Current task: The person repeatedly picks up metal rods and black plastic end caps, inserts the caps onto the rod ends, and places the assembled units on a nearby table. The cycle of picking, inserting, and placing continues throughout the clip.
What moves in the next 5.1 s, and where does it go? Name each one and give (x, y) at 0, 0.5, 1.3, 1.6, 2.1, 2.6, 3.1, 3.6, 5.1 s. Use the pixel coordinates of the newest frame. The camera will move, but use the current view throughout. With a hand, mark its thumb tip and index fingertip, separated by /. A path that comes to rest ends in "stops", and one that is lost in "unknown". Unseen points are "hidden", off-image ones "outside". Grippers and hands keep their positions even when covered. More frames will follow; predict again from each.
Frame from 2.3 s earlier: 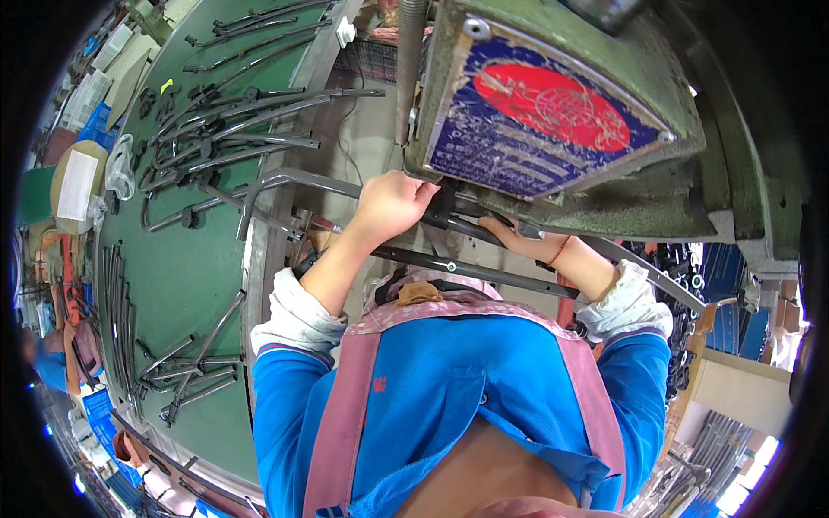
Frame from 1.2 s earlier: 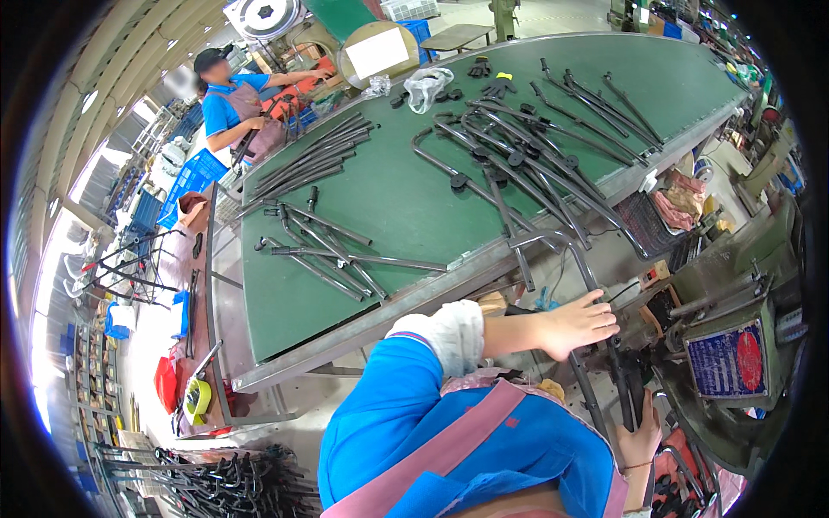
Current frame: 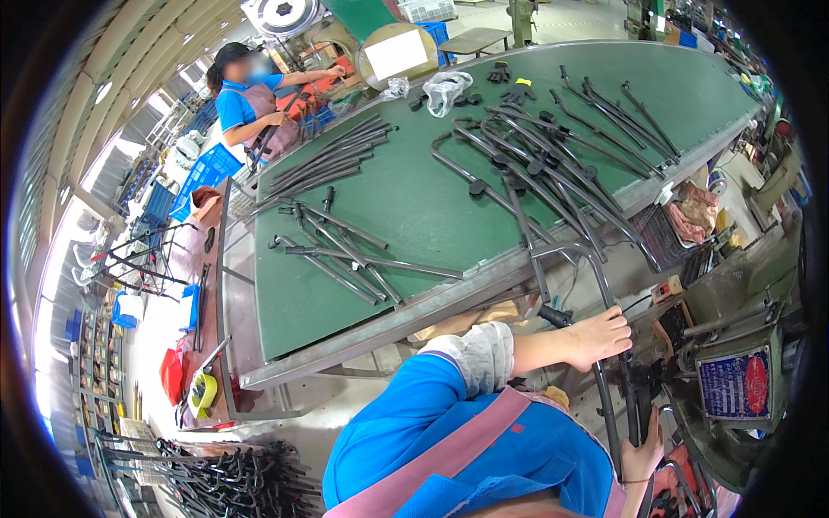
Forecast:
assembled folding metal tube frame: (632, 373) (633, 373) (632, 371) (633, 375) (637, 376) (632, 372) (564, 405) (565, 437) (569, 452)
left hand: (591, 361)/(624, 344) (595, 360)/(622, 345) (600, 348)/(621, 337) (599, 356)/(623, 339) (600, 355)/(625, 339) (589, 347)/(613, 334) (524, 392)/(546, 376) (553, 426)/(560, 406) (560, 445)/(553, 431)
right hand: (632, 442)/(658, 405) (631, 443)/(657, 405) (626, 451)/(658, 419) (628, 452)/(657, 423) (628, 456)/(659, 422) (618, 461)/(654, 425) (579, 457)/(596, 419) (563, 480)/(587, 449) (648, 515)/(653, 511)

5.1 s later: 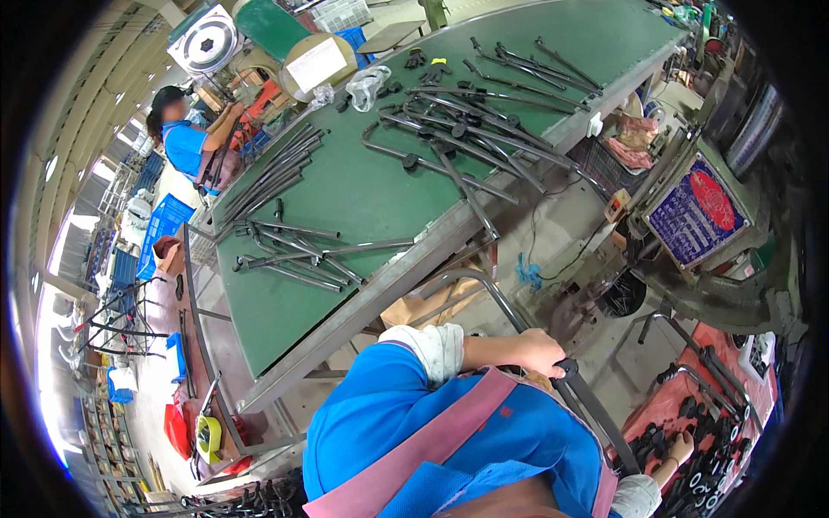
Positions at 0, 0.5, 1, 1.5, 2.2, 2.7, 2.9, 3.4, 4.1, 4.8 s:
assembled folding metal tube frame: (570, 381) (580, 378) (578, 381) (578, 378) (581, 382) (580, 374) (586, 372) (656, 402) (707, 391) (699, 384)
round black plastic cap: hidden (635, 401) (570, 367) (568, 366) (570, 367) (575, 371) (586, 370) (617, 365) hidden hidden
left hand: (558, 376)/(547, 365) (555, 372)/(546, 359) (553, 376)/(555, 359) (554, 377)/(550, 360) (567, 368)/(549, 361) (568, 370)/(549, 364) (568, 368)/(550, 361) (525, 362)/(569, 320) (527, 379)/(541, 347) (509, 369)/(515, 348)
right hand: (681, 433)/(685, 428) (637, 406)/(643, 398) (579, 371)/(584, 367) (575, 372)/(579, 373) (578, 370)/(579, 373) (570, 434)/(605, 394) (571, 443)/(612, 398) (634, 446)/(666, 401) (719, 421)/(731, 393) (705, 353)/(710, 347)

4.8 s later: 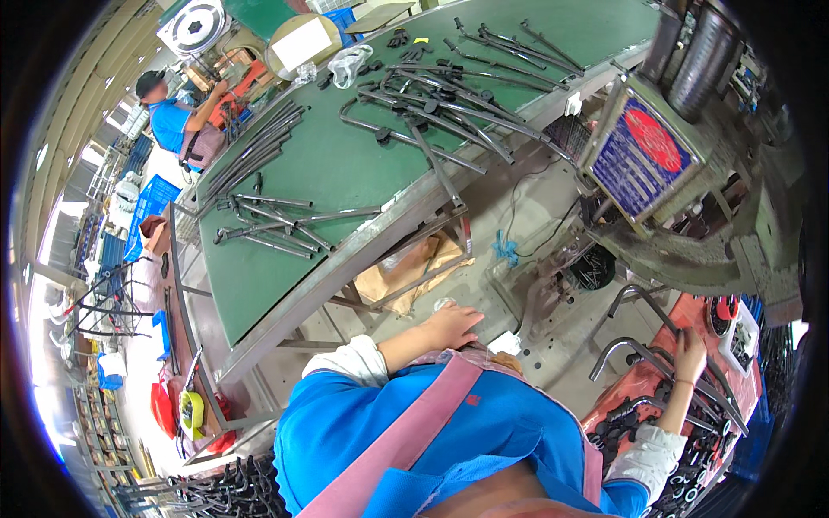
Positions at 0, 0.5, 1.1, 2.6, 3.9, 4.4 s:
short metal rod with black end fitting: (275, 201) (275, 201) (275, 201) (270, 198) (424, 140) (460, 203)
left hand: (473, 339)/(479, 318) (428, 258)/(434, 241) (401, 226)/(403, 213) (293, 212)/(298, 209) (456, 191)/(462, 188) (463, 204)/(470, 198)
right hand: (682, 335)/(687, 330) (622, 230)/(627, 230) (631, 229)/(638, 230) (611, 272)/(608, 274) (578, 276)/(582, 274) (566, 353)/(572, 354)

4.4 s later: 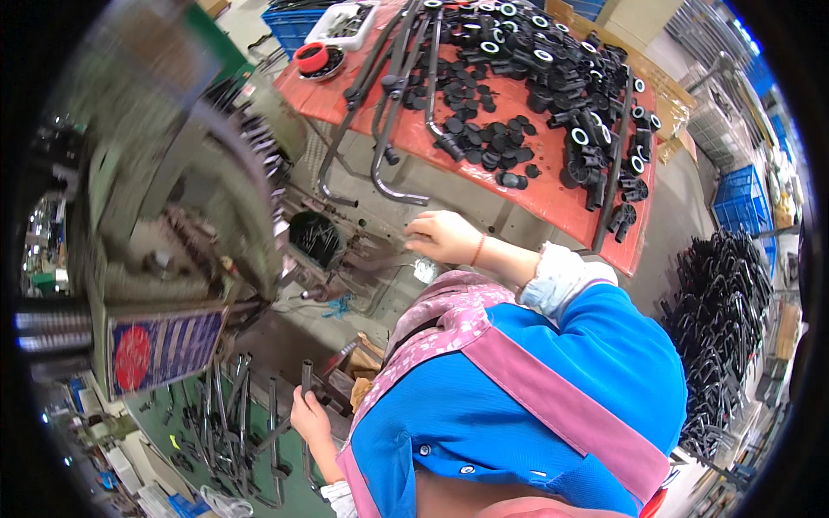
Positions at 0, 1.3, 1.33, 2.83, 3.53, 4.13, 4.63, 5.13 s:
short metal rod with black end fitting: (307, 401) (329, 478) (329, 481) (323, 488) stops
black plastic hinge joint with white ring: hidden (542, 81) (541, 80) (367, 274) (354, 289) (342, 307) (334, 283) (322, 270)
long bent metal tube with black disc: hidden hidden hidden (287, 452) (313, 416) (312, 417) (304, 398) (285, 388)
left hand: (307, 394)/(299, 387) (334, 445)/(325, 438) (330, 443)/(319, 436) (300, 398)/(278, 384) (332, 386)/(311, 367) (336, 379)/(316, 359) (321, 358)/(302, 337) (297, 345)/(279, 326)
right hand: (408, 248)/(407, 238) (531, 81)/(543, 79) (535, 76)/(543, 79) (366, 266)/(350, 252) (342, 282)/(334, 277) (329, 307)/(327, 301) (320, 266)/(314, 268) (303, 233)/(284, 221)

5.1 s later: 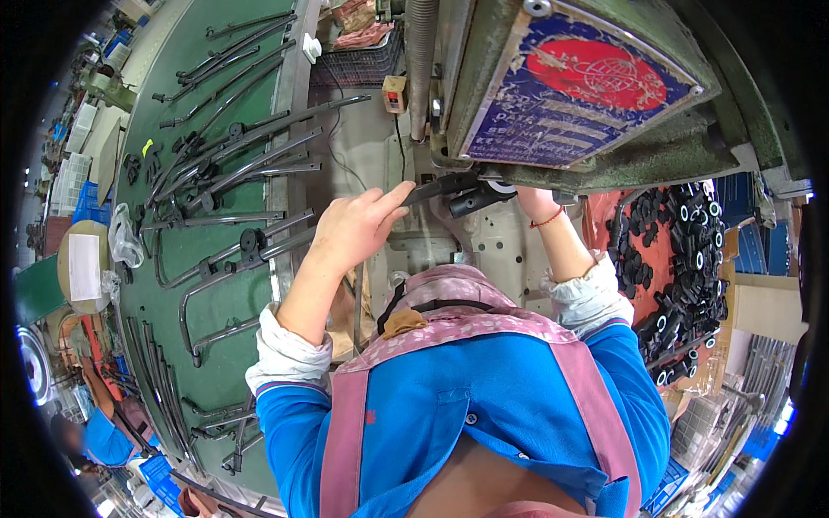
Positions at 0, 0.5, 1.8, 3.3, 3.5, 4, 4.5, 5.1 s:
black plastic hinge joint with white ring: (482, 193) (484, 196) (490, 187) (497, 246) (499, 255) (495, 249) (486, 258) (495, 264)
long bent metal tube with black disc: (337, 229) (341, 229) (331, 213) (326, 301) (315, 310) (324, 307) (309, 310) (328, 304)
left hand: (397, 213)/(409, 184) (398, 216)/(414, 188) (381, 217)/(382, 191) (395, 294)/(395, 268) (408, 297)/(403, 275) (409, 298)/(405, 272) (393, 301)/(395, 279) (395, 300)/(400, 277)
right hand: (508, 158)/(505, 132) (499, 173)/(497, 147) (507, 179)/(500, 164) (470, 117)/(474, 112) (457, 105)/(459, 98) (457, 95)/(455, 86) (502, 159)/(501, 148) (471, 177)/(466, 176)

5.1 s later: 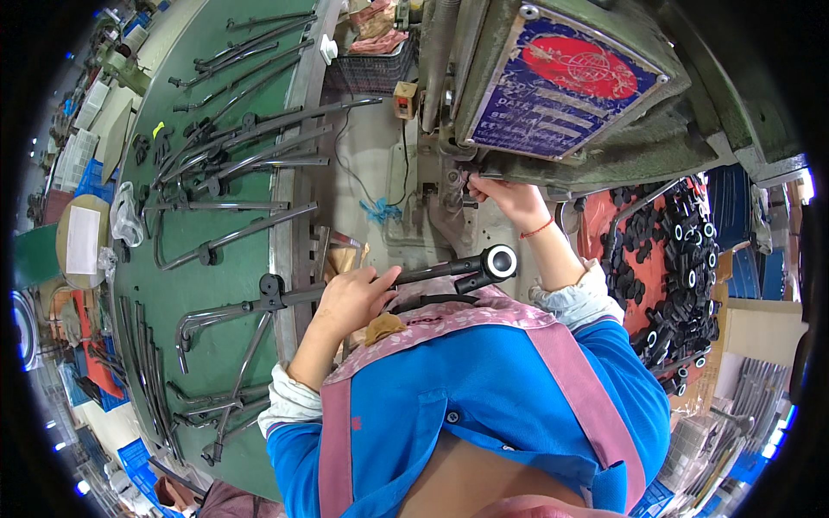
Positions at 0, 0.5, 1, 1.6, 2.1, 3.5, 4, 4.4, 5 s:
short metal rod with black end fitting: (223, 316) (223, 316) (223, 316) (223, 316) (223, 316) (223, 316) (223, 316) (236, 314) (270, 318)
black plastic hinge joint with white ring: (490, 265) (494, 264) (487, 248) (486, 242) (485, 241) (492, 258) (469, 260) (458, 241) (413, 251)
long bent metal tube with black disc: (324, 293) (310, 294) (318, 302) (317, 303) (315, 299) (317, 290) (313, 266) (303, 260) (279, 264)
left hand: (390, 295)/(397, 272) (400, 296)/(407, 270) (400, 298)/(396, 273) (399, 294)/(396, 270) (398, 292)/(397, 268) (400, 292)/(402, 268) (370, 276)/(369, 256) (316, 294)/(311, 280) (332, 295)/(326, 272)
right hand: (472, 179)/(468, 178) (491, 154)/(491, 149) (461, 109)/(465, 104) (451, 103)/(461, 100) (475, 115)/(479, 116) (487, 217)/(491, 217) (473, 254)/(467, 244) (461, 231)/(453, 221) (416, 243)/(409, 231)

